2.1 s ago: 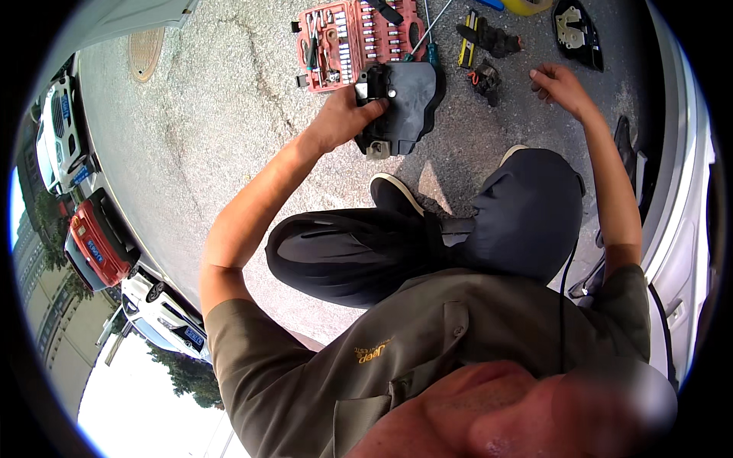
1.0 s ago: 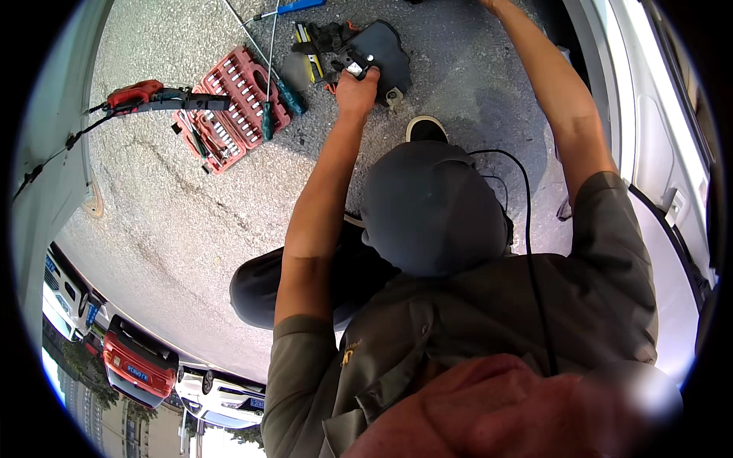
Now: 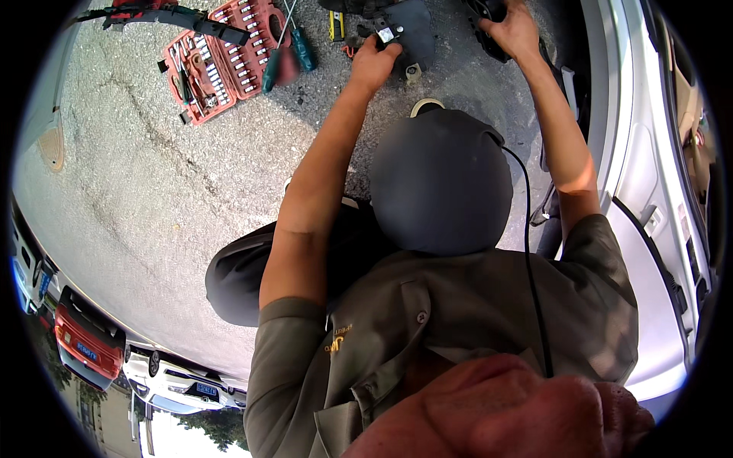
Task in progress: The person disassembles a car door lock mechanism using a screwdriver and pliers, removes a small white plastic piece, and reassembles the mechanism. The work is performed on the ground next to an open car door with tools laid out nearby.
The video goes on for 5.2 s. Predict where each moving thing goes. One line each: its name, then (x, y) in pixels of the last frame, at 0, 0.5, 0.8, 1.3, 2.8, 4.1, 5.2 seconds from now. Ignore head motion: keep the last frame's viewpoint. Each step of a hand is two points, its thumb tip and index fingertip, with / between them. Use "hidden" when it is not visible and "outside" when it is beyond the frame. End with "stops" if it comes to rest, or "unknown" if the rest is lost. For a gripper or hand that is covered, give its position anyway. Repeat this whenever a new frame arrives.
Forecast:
worn grey-black door lock mechanism: (404, 34) (405, 37) (408, 38) (406, 41) (392, 40) (375, 39) (379, 27)
black door lock mechanism with green writing: (490, 21) (470, 52) (472, 52) (486, 45) (442, 54) (456, 47) (458, 22)
small white plastic piece: (413, 73) (414, 73) (413, 73) (407, 73) (385, 74) (375, 44) (377, 75)
left hand: (398, 46)/(385, 37) (398, 45)/(384, 37) (404, 48)/(386, 38) (398, 47)/(385, 37) (389, 50)/(376, 38) (345, 15)/(369, 15) (334, 23)/(356, 17)
right hand: (486, 23)/(499, 7) (475, 65)/(486, 56) (482, 74)/(481, 84) (516, 53)/(510, 47) (463, 54)/(464, 44) (469, 47)/(474, 44) (381, 17)/(375, 13)

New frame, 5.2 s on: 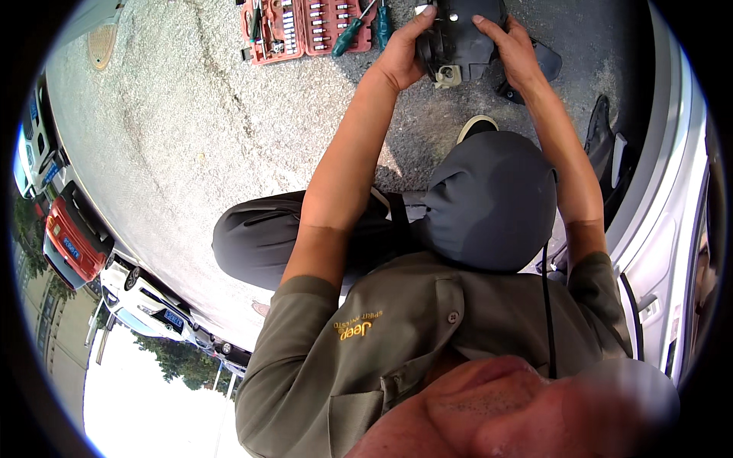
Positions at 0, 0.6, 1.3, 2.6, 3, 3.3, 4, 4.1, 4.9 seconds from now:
worn grey-black door lock mechanism: (464, 32) (381, 41) (409, 51) (414, 52) (419, 46) (426, 51) (416, 55) (418, 56) (422, 57)
blue-handled screwdriver: hidden hidden (485, 75) (476, 85) (476, 66) (475, 62) (478, 68) (482, 71) (474, 66)
small white plastic piece: (448, 77) (386, 72) (411, 56) (401, 68) (402, 60) (405, 66) (402, 62) (406, 62) (410, 54)
left hand: (423, 13)/(445, 15) (335, 21)/(358, 8) (371, 2)/(390, 4) (372, 21)/outside (390, 23)/outside (406, 34)/outside (382, 3)/(401, 1) (383, 2)/outside outside
right hand: (470, 24)/(464, 18) outside (491, 86)/(493, 65) (482, 92)/(481, 73) (487, 91)/(488, 70) (491, 81)/(489, 70) (488, 83)/(487, 76) (486, 81)/(486, 82) (475, 69)/(492, 91)

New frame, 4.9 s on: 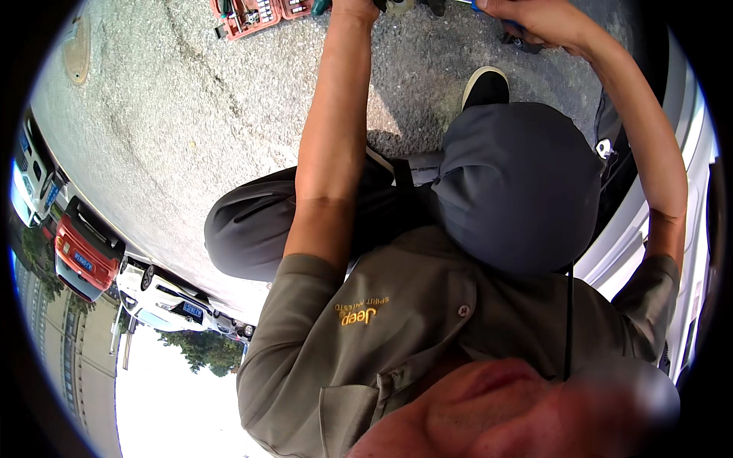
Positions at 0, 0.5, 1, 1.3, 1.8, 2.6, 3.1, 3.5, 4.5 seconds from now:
worn grey-black door lock mechanism: (412, 2) (412, 3) (409, 1) (413, 5) (412, 8) (409, 9) (417, 10) (459, 8) (448, 6)
blue-handled screwdriver: (476, 5) (475, 10) (514, 25) (481, 22) (470, 27) (482, 28) (489, 29) (489, 29) hidden
small white plastic piece: (400, 6) (400, 7) (415, 11) (444, 23) (453, 24) (468, 28) (489, 37) (522, 55) (500, 26)
right hand: (477, 11)/(500, 35) (478, 17)/(495, 34) (510, 33)/(509, 23) (473, 33)/(483, 34) (472, 48)/(470, 25) (462, 32)/(464, 17) (497, 41)/(491, 30) (527, 60)/(527, 49) (510, 29)/(479, 18)

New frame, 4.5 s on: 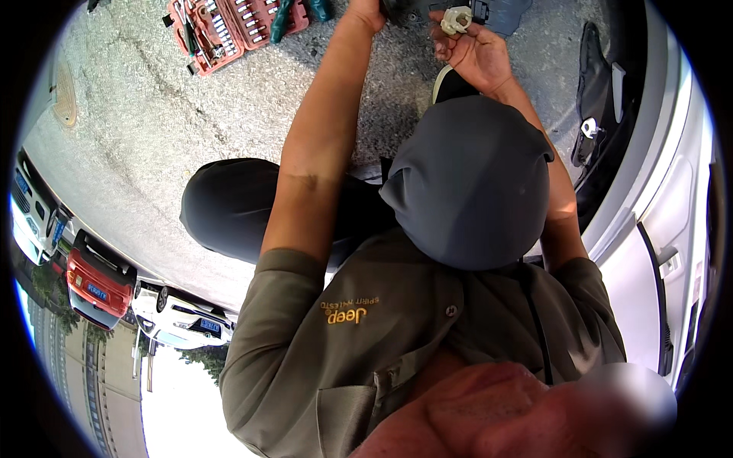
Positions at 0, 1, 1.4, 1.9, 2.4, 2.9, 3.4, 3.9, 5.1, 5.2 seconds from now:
worn grey-black door lock mechanism: (401, 9) (405, 13) (407, 12) (407, 14) (409, 15) (407, 14) (409, 16) (402, 16) (431, 9) (427, 10)
small white plastic piece: (456, 21) (459, 27) (458, 26) (431, 25) (439, 30) (439, 35) (423, 33) (423, 21) (428, 31) (450, 50)
right hand: (466, 21)/(432, 16) (470, 23)/(431, 20) (464, 21)/(431, 19) (436, 23)/(434, 28) (440, 30)/(431, 21) (441, 31)/(431, 22) (431, 25)/(427, 21) (427, 16)/(429, 14) (432, 27)/(445, 25) (458, 41)/(464, 39)

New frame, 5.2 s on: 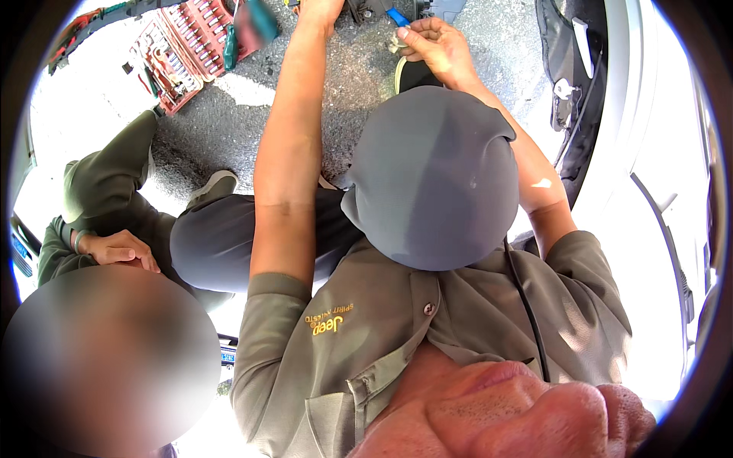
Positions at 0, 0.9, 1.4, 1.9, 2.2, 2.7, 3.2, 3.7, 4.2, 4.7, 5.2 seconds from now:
worn grey-black door lock mechanism: (366, 8) (349, 13) stops
black door lock mechanism with green writing: (441, 9) (441, 9) (441, 9) (441, 9) (441, 9) (441, 9) outside outside outside (111, 85) (124, 49)
small white plastic piece: (397, 42) (431, 23) (432, 25) (433, 23) (434, 26) (433, 27) (426, 21) (435, 13) (323, 8) (188, 47) (204, 20)
left hand: outside (416, 32)/(406, 18) (436, 33)/(421, 19) (431, 28)/(424, 24) (428, 21)/(420, 20) (428, 24)/(410, 28) (427, 28)/(409, 28) outside/(406, 9) outside (123, 106)/(126, 52) (127, 77)/(130, 26)
right hand: (402, 31)/(410, 29) (432, 20)/(440, 18) (437, 19)/(443, 21) (442, 22)/(442, 22) (441, 21)/(456, 21) (434, 19)/(453, 17) (449, 4)/(443, 18) outside/(455, 1) outside unknown

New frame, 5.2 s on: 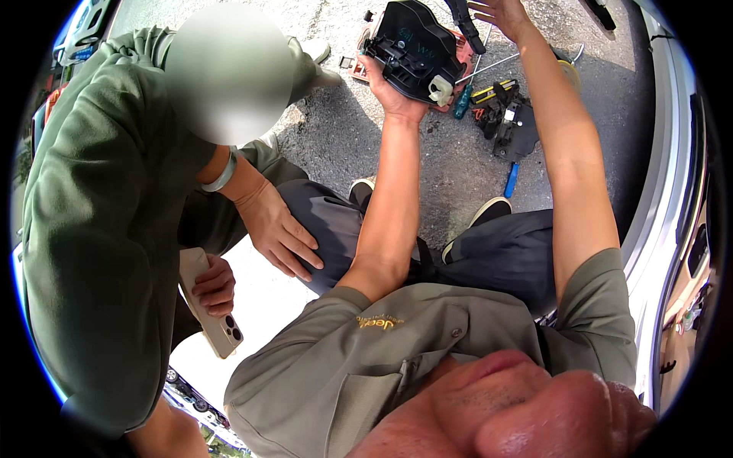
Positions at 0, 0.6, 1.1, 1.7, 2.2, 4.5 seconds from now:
black door lock mechanism with green writing: (415, 52) (297, 39) (319, 40) (322, 38) (284, 61) (323, 5)
small white plastic piece: (440, 89) (284, 81) (314, 86) (327, 82) (297, 104) (307, 71)
red and black door handle bracket: (460, 14) (460, 14) (460, 14) outside outside outside
left hand: (358, 55)/(392, 26) (271, 8)/(295, 24) (271, 30)/(302, 25) (297, 35)/(326, 28) (266, 61)/(294, 52) (305, 7)/outside

